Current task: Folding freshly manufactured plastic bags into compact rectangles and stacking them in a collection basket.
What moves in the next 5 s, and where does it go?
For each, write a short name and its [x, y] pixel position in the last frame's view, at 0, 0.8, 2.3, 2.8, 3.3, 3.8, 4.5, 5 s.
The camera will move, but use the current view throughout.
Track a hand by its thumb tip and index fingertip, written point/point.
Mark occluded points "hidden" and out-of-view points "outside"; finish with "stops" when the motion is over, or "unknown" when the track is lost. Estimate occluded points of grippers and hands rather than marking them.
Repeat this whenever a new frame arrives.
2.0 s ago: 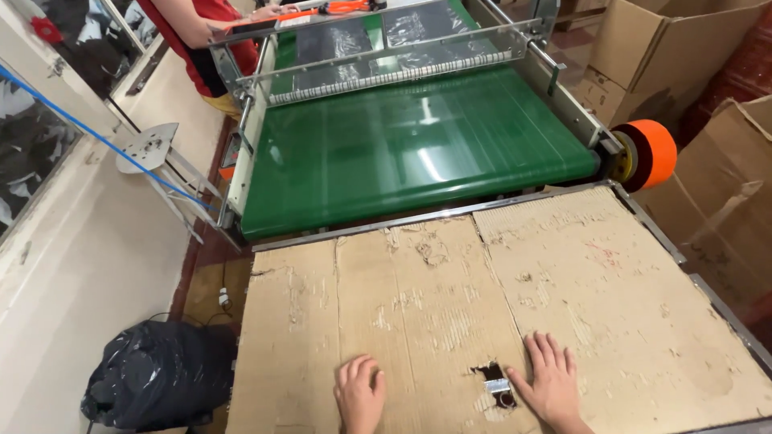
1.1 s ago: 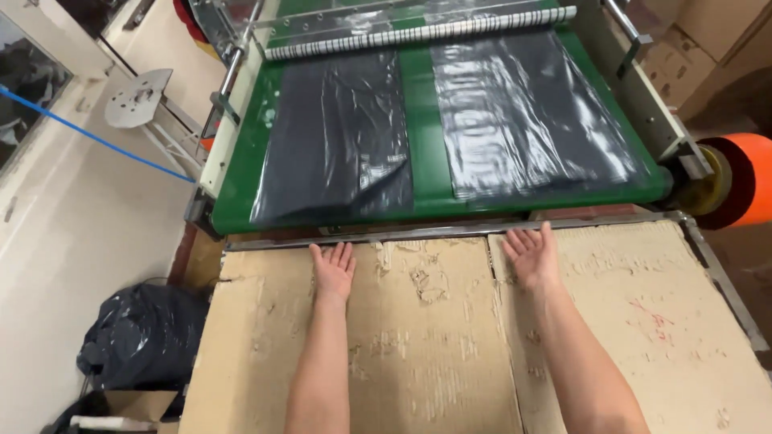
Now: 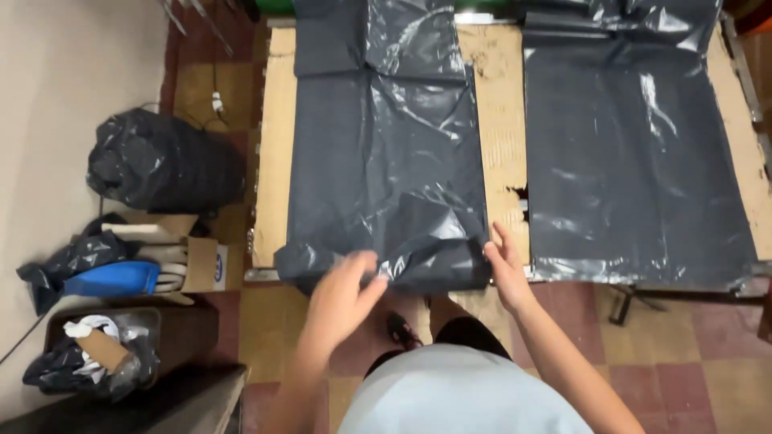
dark gray plastic bag: [384, 151] [370, 184] [391, 144] [380, 148] [387, 164] [398, 161] [411, 126] [396, 180]
left hand: [384, 282]/[372, 275] [393, 340]/[386, 307] [216, 107]/[269, 97] [312, 262]/[303, 260] [310, 263]/[297, 257] [421, 184]/[412, 165] [287, 130]/[342, 131] [309, 168]/[295, 160]
right hand: [488, 239]/[490, 222] [473, 228]/[474, 249] [494, 105]/[486, 102] [483, 219]/[484, 217] [489, 249]/[501, 239] [427, 98]/[433, 64] [452, 103]/[455, 99] [473, 218]/[474, 213]

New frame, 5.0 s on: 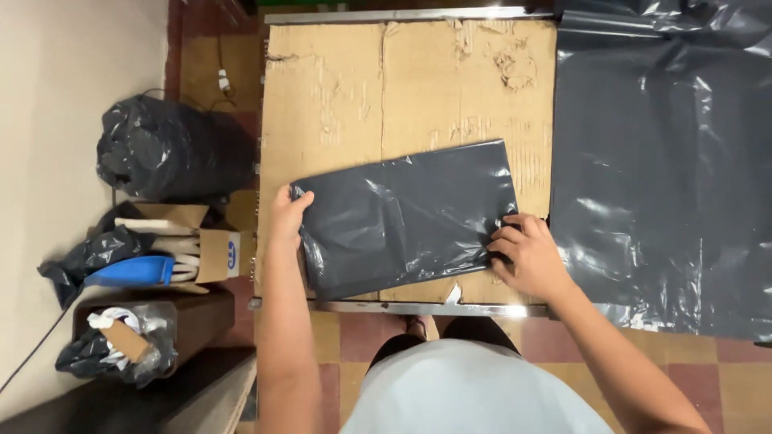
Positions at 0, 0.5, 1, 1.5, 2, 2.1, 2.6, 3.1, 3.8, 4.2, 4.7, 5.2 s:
dark gray plastic bag: [666, 151] [666, 151] [666, 151] [666, 151] [666, 151] [666, 151] [636, 141] [655, 129] [660, 155] [716, 291] [588, 132] [592, 171]
left hand: [315, 193]/[300, 182] [374, 234]/[345, 206] [388, 224]/[357, 186] [368, 306]/[354, 310] [367, 221]/[364, 215] [360, 220]/[352, 225] [585, 331]/[588, 284] [642, 323]/[627, 283] [646, 297]/[657, 284] outside [565, 46]/[540, 75] [535, 132]/[526, 138]
right hand: [491, 256]/[492, 251] [437, 230]/[460, 187] [433, 192]/[453, 149] [389, 306]/[384, 275] [473, 250]/[462, 254] [490, 260]/[487, 259] [762, 273]/outside outside [726, 395]/[700, 370] outside outside outside

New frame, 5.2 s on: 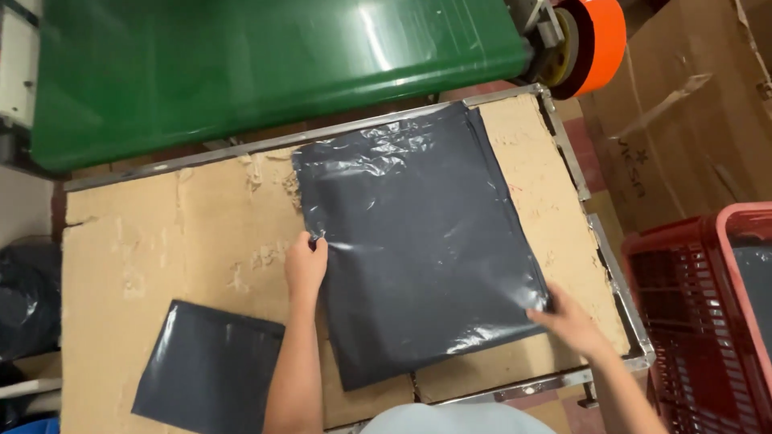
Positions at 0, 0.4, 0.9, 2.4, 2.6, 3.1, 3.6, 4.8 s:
dark gray plastic bag: [416, 247] [419, 240] [421, 243] [436, 300] [442, 299] [481, 321] [504, 344] [230, 391]
left hand: [322, 240]/[318, 246] [473, 271]/[459, 234] [434, 229]/[448, 217] [388, 384]/[383, 364] [384, 380]/[377, 381] [415, 282]/[418, 293] [453, 320]/[447, 311] [204, 353]/[187, 343]
right hand: [517, 308]/[527, 280] [486, 185]/[508, 161] [448, 151]/[458, 129] [408, 376]/[407, 330] [466, 370]/[473, 322] [516, 372]/[508, 363] [520, 381]/[524, 363] [246, 395]/[266, 323]

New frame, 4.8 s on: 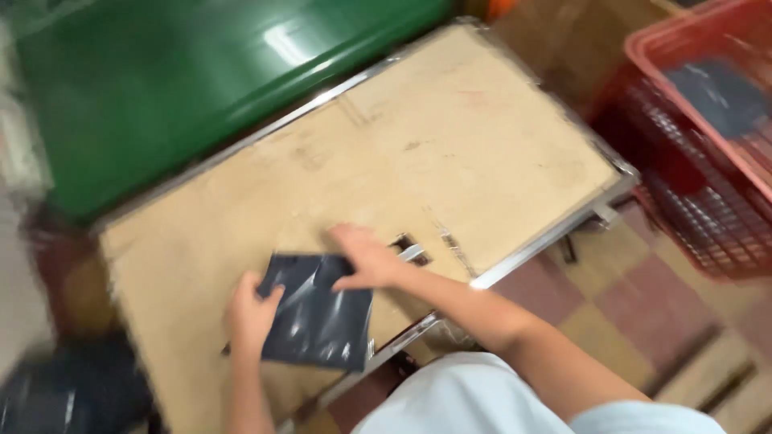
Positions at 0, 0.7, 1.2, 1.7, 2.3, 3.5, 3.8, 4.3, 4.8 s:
dark gray plastic bag: [316, 310] outside [722, 199] [712, 202] hidden hidden hidden hidden hidden
dark gray plastic bag: hidden hidden hidden hidden outside [39, 87] [22, 178] [192, 431] outside
dark gray plastic bag: hidden hidden hidden hidden outside [298, 13] [387, 90] [427, 147] [427, 147]
left hand: [281, 291]/[263, 290] [503, 192]/[499, 180] unknown
right hand: [334, 286]/[327, 231] outside [728, 201]/[735, 216] [721, 241]/[722, 251] [514, 133]/[513, 136] [350, 82]/[349, 92] [448, 193]/[443, 194] [371, 292]/[373, 281] [364, 390]/[357, 384]

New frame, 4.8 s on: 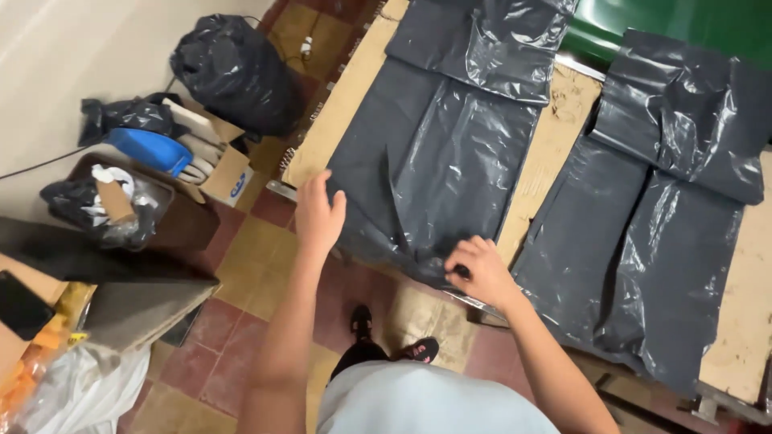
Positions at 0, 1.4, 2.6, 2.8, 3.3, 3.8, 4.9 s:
dark gray plastic bag: [440, 139] [409, 148] [446, 125] [457, 111] [460, 116] [466, 100] [438, 149]
left hand: [340, 191]/[328, 173] [299, 197]/[296, 202] [307, 55]/[343, 49] [369, 27]/[361, 31] [406, 74]/[399, 45] [425, 60]/[446, 87] [404, 180]/[398, 141]
right hand: [448, 279]/[451, 271] [482, 283]/[466, 279] [615, 143]/[586, 153] [554, 82]/[537, 89] [530, 93]/[544, 77] [515, 71]/[522, 65] [422, 186]/[453, 154]

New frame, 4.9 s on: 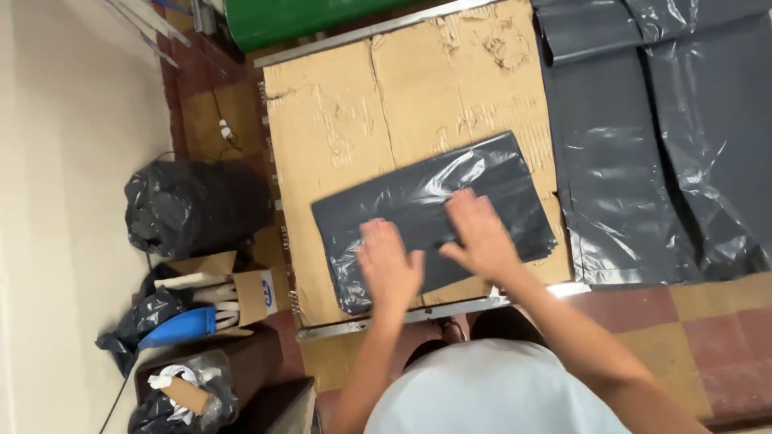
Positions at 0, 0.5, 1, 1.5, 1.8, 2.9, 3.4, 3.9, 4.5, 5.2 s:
dark gray plastic bag: [434, 221] [437, 229] [424, 233] [438, 222] [434, 230] stops
dark gray plastic bag: [663, 133] [663, 133] [663, 133] [663, 133] [663, 133] [658, 107] [743, 264] [596, 157] [593, 160] [631, 157]
left hand: [418, 252]/[387, 222] [402, 228]/[366, 194] [400, 320]/[393, 319] [380, 217]/[369, 233] [445, 229]/[434, 216] [638, 269]/[641, 259] outside [592, 165]/[552, 175] [734, 162]/[706, 124] [586, 107]/[618, 109]
right hand: [440, 249]/[448, 203] [433, 195]/[450, 152] [421, 313]/[404, 282] [503, 246]/[489, 253] [753, 218]/[749, 219] outside outside [743, 77]/[744, 78] [749, 70]/[766, 49] outside

